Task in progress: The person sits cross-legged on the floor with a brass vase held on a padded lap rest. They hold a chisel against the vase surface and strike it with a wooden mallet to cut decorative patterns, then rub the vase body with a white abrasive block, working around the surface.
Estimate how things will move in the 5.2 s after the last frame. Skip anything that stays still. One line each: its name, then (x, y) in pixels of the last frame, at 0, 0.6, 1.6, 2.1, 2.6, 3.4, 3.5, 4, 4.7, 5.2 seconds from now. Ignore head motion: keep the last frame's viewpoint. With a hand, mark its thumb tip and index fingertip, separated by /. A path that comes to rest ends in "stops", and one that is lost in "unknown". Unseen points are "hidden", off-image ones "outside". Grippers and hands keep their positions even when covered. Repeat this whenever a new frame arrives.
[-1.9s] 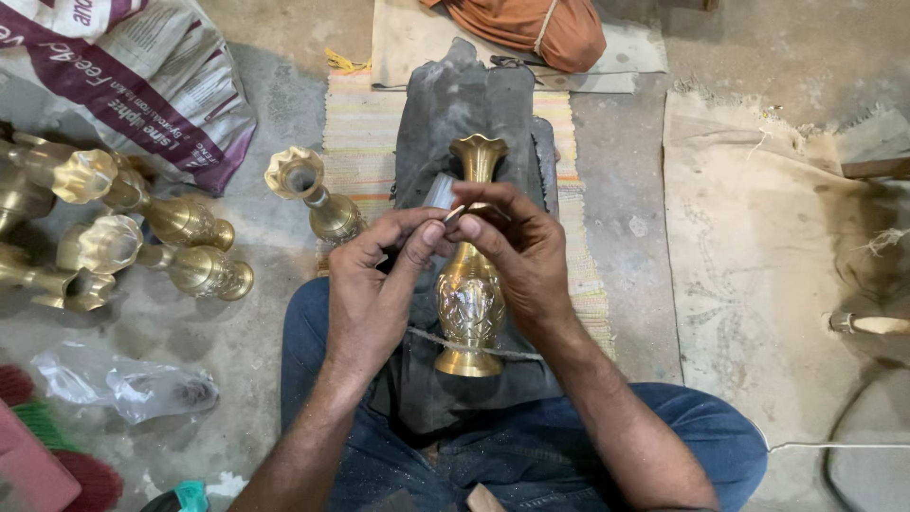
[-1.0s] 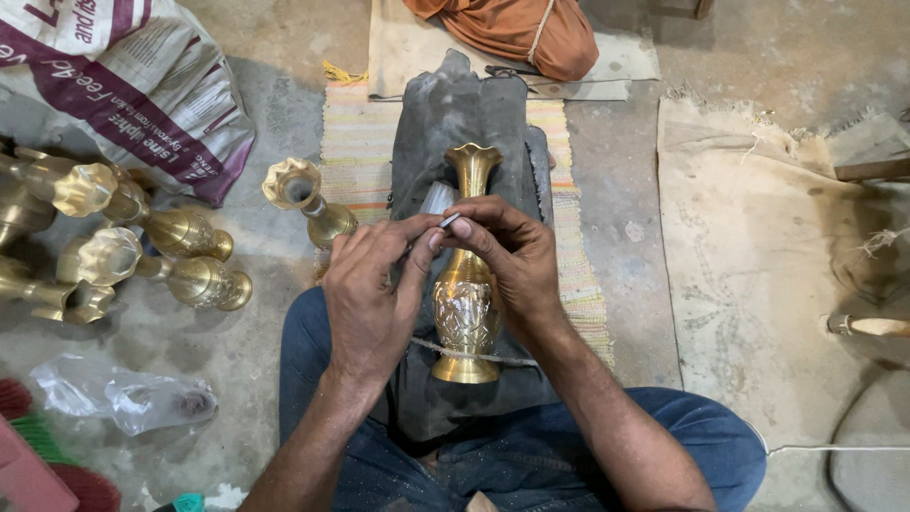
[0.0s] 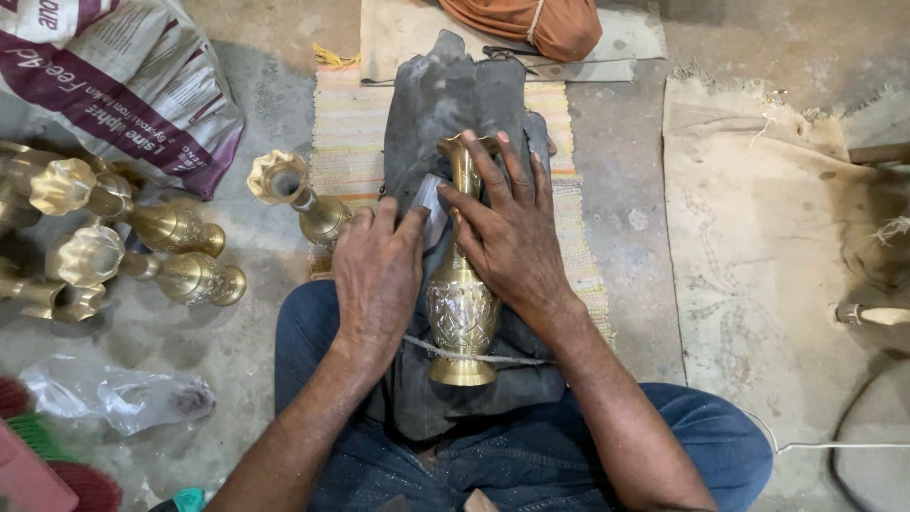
right hand: (457, 220)/(443, 192) (455, 224)/(443, 198) (459, 221)/(443, 192) (453, 218)/(446, 180) (452, 219)/(445, 179) (453, 220)/(442, 180) (453, 217)/(444, 179) (452, 221)/(480, 120) (492, 202)/(506, 137) (491, 202)/(503, 144)

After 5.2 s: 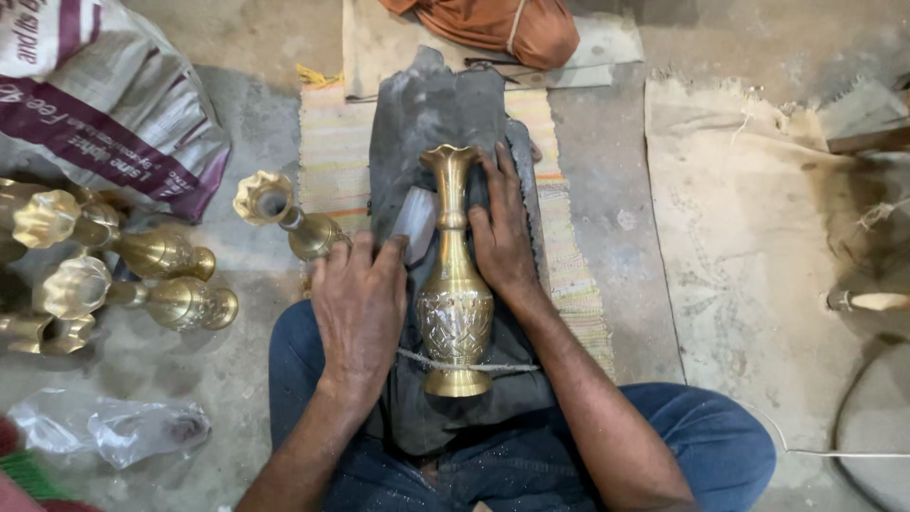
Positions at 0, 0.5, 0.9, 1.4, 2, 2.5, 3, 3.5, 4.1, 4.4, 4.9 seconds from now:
left hand: (401, 250)/(398, 226) (403, 235)/(397, 219) (402, 247)/(397, 227) (403, 229)/(397, 218) (403, 221)/(400, 202) (403, 232)/(399, 214) (401, 245)/(394, 226) (396, 257)/(391, 233) (405, 219)/(399, 208) (397, 260)/(390, 241) (398, 255)/(394, 236)

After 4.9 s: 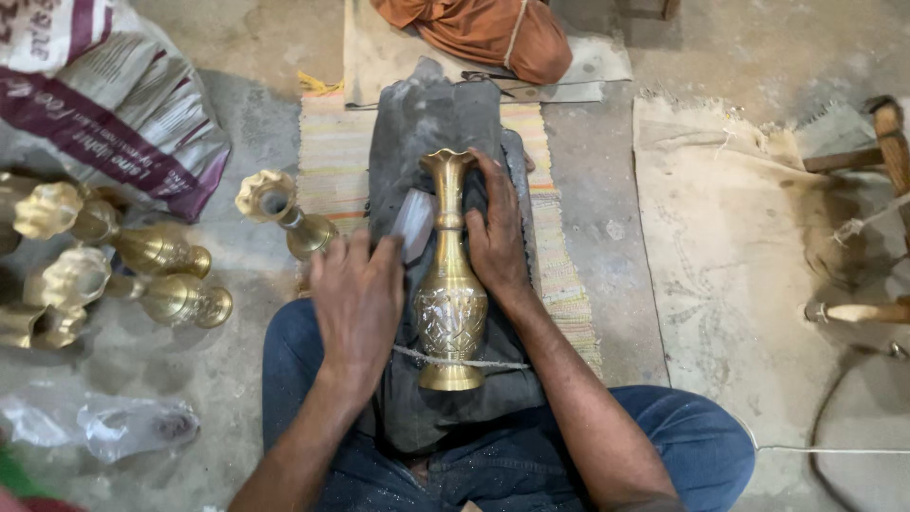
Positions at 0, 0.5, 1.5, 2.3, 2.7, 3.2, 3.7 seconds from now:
left hand: (396, 254)/(393, 236) (400, 236)/(396, 216) (405, 227)/(400, 211) (413, 220)/(405, 203) (409, 223)/(403, 209) (408, 217)/(403, 208) (405, 230)/(401, 211)

